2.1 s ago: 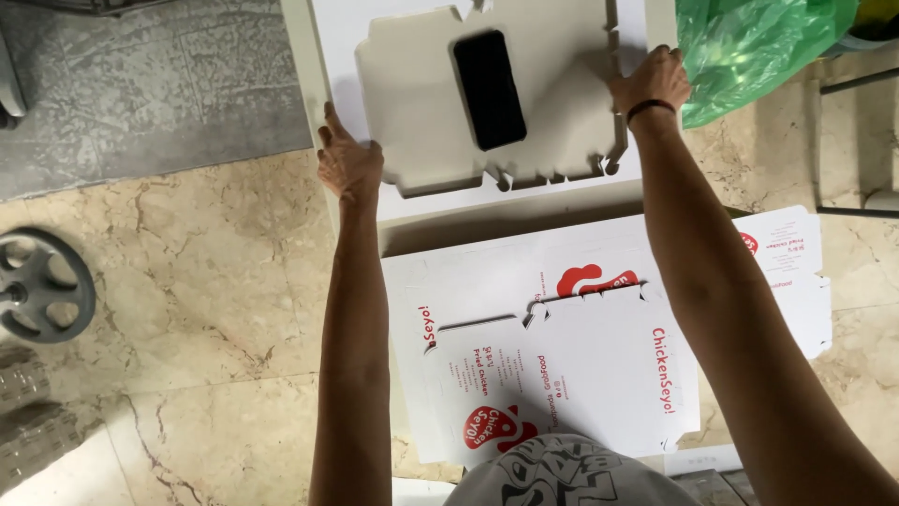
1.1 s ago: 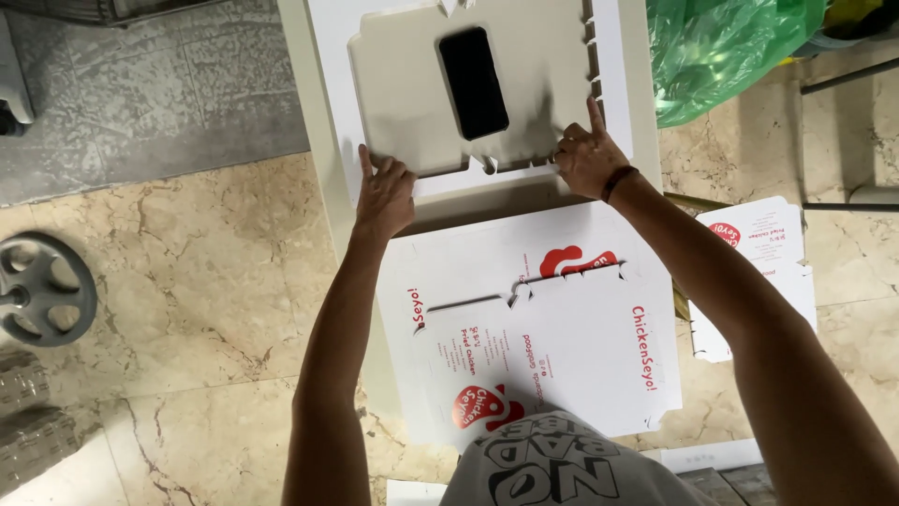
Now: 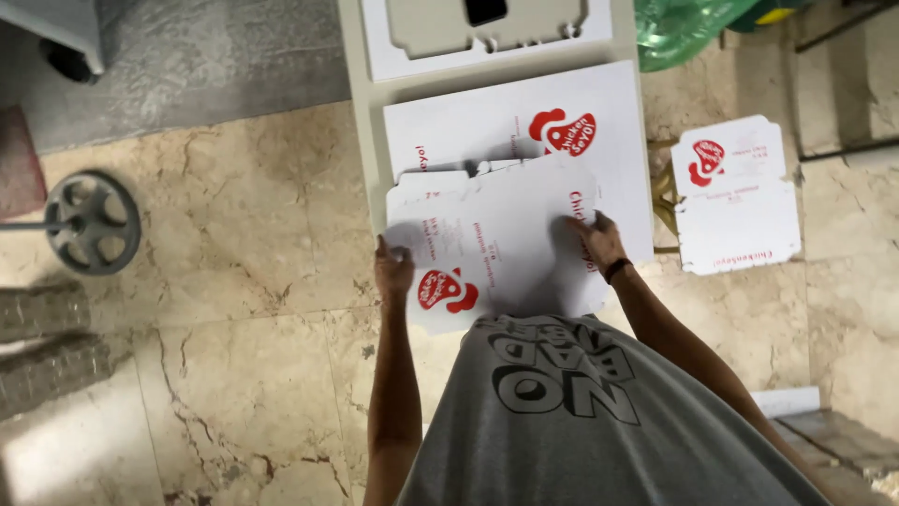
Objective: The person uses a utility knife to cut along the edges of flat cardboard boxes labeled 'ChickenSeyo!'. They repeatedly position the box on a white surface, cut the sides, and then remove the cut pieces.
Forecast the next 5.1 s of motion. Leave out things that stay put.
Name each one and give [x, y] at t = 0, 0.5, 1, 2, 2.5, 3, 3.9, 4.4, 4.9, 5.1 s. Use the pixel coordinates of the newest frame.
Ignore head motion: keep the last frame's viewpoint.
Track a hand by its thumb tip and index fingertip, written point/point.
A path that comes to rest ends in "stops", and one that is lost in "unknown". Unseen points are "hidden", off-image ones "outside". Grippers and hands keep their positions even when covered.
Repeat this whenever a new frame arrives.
bunch of die-cut ChickenSeyo box blanks: [497, 242] [484, 210] [520, 177] [583, 163] [758, 228] [735, 188] stops
bunch of rectangular ChickenSeyo cardboard sheets: [508, 134] [508, 134] [508, 134] [508, 134] [508, 134] [508, 134] [508, 134] [514, 176] [524, 176] [522, 174]
left hand: [410, 250]/[381, 234] [373, 237]/[361, 221] [425, 201]/[414, 180] [475, 161]/[463, 128] [755, 135]/[774, 115] [726, 134]/[724, 97] [743, 164]/[763, 127] [422, 248]/[406, 242] stops
right hand: [565, 217]/[583, 212] [575, 200]/[590, 219] [618, 183]/[623, 167] [703, 211]/[703, 230] [773, 295]/[774, 300] [737, 247]/[731, 272] [740, 258]/[732, 266] [651, 234]/[654, 229] [636, 234]/[658, 235] [640, 226]/[663, 228]

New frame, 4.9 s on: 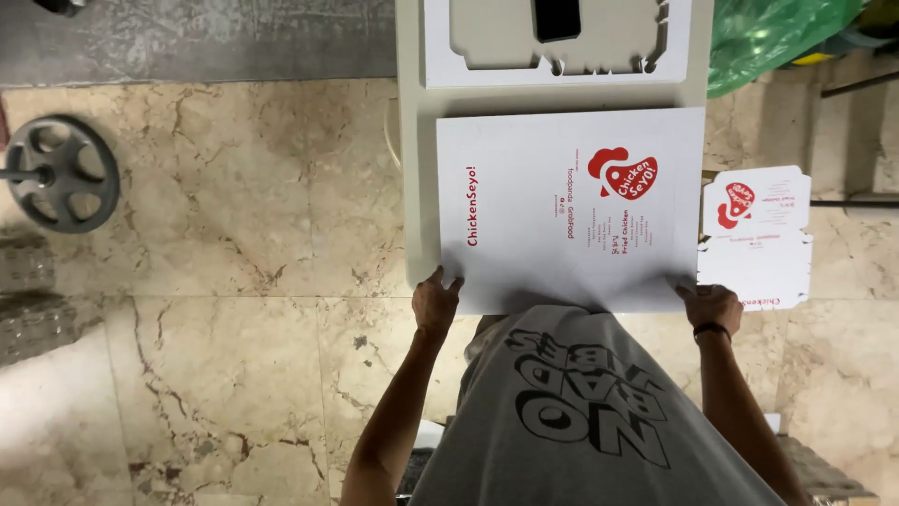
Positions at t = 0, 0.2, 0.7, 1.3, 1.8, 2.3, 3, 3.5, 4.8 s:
bunch of rectangular ChickenSeyo cardboard sheets: [569, 211] [568, 210] [581, 211] [559, 247] [568, 258] [675, 256] [589, 234] [578, 244] [565, 246]
left hand: [463, 278]/[443, 268] [461, 278]/[442, 268] [459, 283]/[442, 266] [452, 324]/[438, 314] [456, 336]/[443, 318] [434, 232]/[468, 258] [447, 320]/[421, 291] [478, 332]/[447, 301] [638, 285]/[666, 226]
right hand: [674, 286]/[695, 289] [684, 282]/[704, 285] [693, 288]/[690, 286] [659, 326]/[656, 324] [681, 328]/[679, 318] outside [715, 328]/[722, 308] [679, 317]/[665, 312] [692, 231]/[685, 247]

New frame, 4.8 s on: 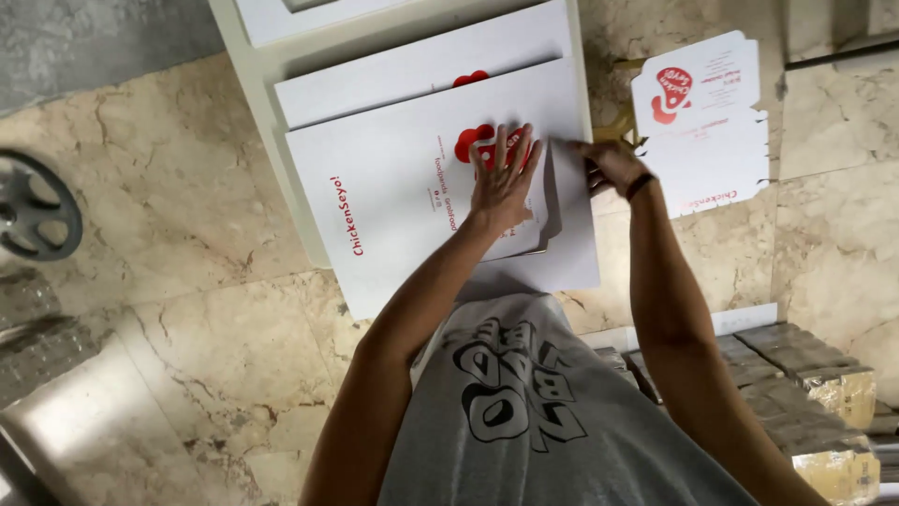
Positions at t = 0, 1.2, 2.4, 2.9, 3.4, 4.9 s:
bunch of rectangular ChickenSeyo cardboard sheets: [438, 190] [452, 188] [443, 208] [427, 214] [438, 218] [446, 206]
left hand: [529, 215]/[539, 145] [515, 197]/[519, 125] [453, 256]/[498, 210] [458, 249]/[482, 215] [451, 239]/[501, 212] [459, 256]/[491, 197]
right hand: [571, 144]/[575, 162] [496, 116]/[502, 98] [528, 262]/[528, 254] [477, 290]/[483, 300] [506, 290]/[504, 292] [461, 268]/[460, 263]

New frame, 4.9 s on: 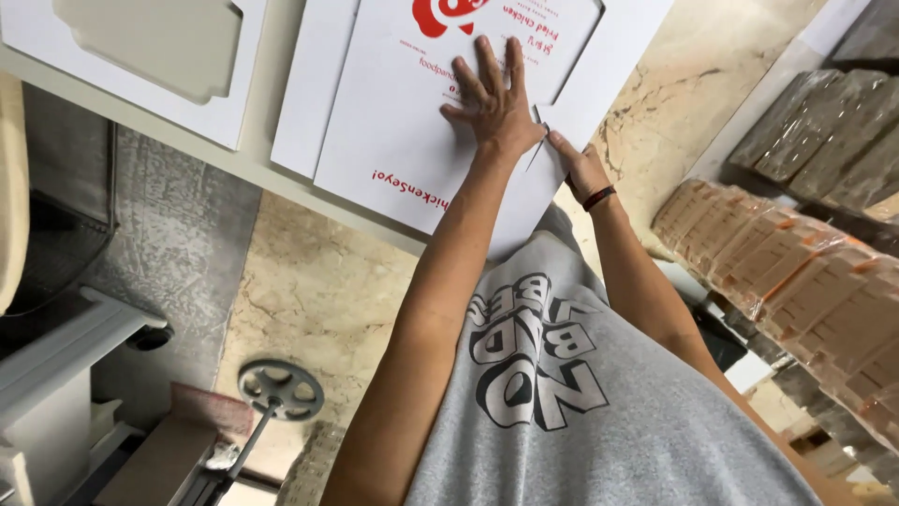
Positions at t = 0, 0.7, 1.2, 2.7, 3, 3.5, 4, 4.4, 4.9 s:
bunch of rectangular ChickenSeyo cardboard sheets: [478, 91] [479, 98] [472, 103] [459, 112] [463, 113] [470, 100] [469, 72] [470, 72] [468, 108]
left hand: [539, 129]/[510, 41] [527, 130]/[509, 46] [507, 187]/[517, 111] [396, 227]/[360, 180] [491, 222]/[469, 153] [498, 210]/[473, 140] [491, 202]/[470, 132] [498, 196]/[475, 128] [471, 186]/[477, 140]
right hand: [550, 133]/[547, 133] [540, 140]/[580, 172] [539, 140]/[576, 176] [565, 204]/[566, 215] [512, 196]/[517, 189] [508, 200]/[526, 189] [516, 187]/[524, 180] [507, 178]/[523, 174] [505, 204]/[521, 190]

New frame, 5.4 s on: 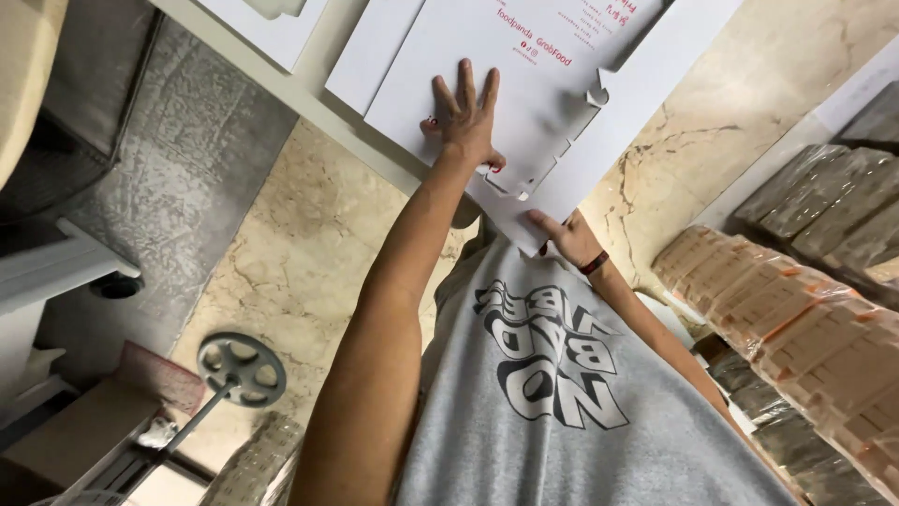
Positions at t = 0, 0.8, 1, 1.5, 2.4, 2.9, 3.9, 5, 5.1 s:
bunch of rectangular ChickenSeyo cardboard sheets: [537, 63] [571, 52] [569, 77] [536, 96] [512, 38] [489, 28] [499, 33] [521, 18] [524, 9]
left hand: [505, 163]/[493, 69] [456, 103]/[417, 75] [477, 193]/[467, 185] [617, 172]/[615, 173] [650, 69]/outside [648, 35]/outside [632, 35]/outside [471, 220]/[469, 223] [508, 206]/[501, 215]
right hand: [529, 209]/[530, 214] [568, 171]/[587, 173] [647, 159]/[666, 158] unknown

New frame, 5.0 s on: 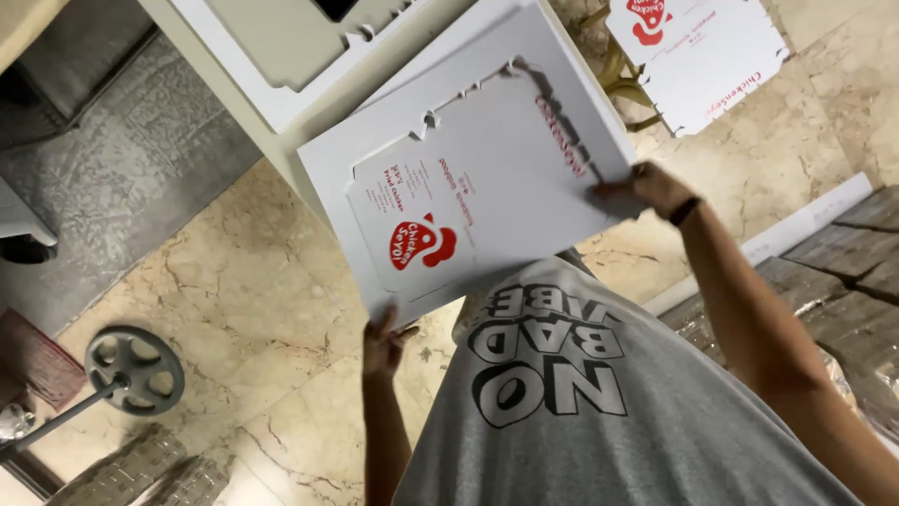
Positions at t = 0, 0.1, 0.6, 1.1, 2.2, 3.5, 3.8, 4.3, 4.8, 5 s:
bunch of rectangular ChickenSeyo cardboard sheets: [466, 169] [471, 161] [474, 160] [471, 155] [479, 164] [480, 147] [483, 151] [491, 157] stops
left hand: [396, 303]/[395, 303] [430, 298]/[425, 302] [584, 190]/[547, 140] [581, 181]/[572, 122] [587, 195]/[576, 131] [584, 169]/[552, 114] [569, 160]/[550, 117] [546, 225]/[565, 166] [531, 216]/[566, 168] [542, 218]/[566, 166]
right hand: [593, 186]/[604, 191] [602, 170]/[619, 169] [606, 168]/[620, 174] [605, 171]/[624, 191] [597, 196]/[602, 211] [599, 191]/[604, 195] [605, 192]/[600, 201] [568, 198]/[573, 229] [564, 218]/[570, 226] [570, 216]/[563, 227]

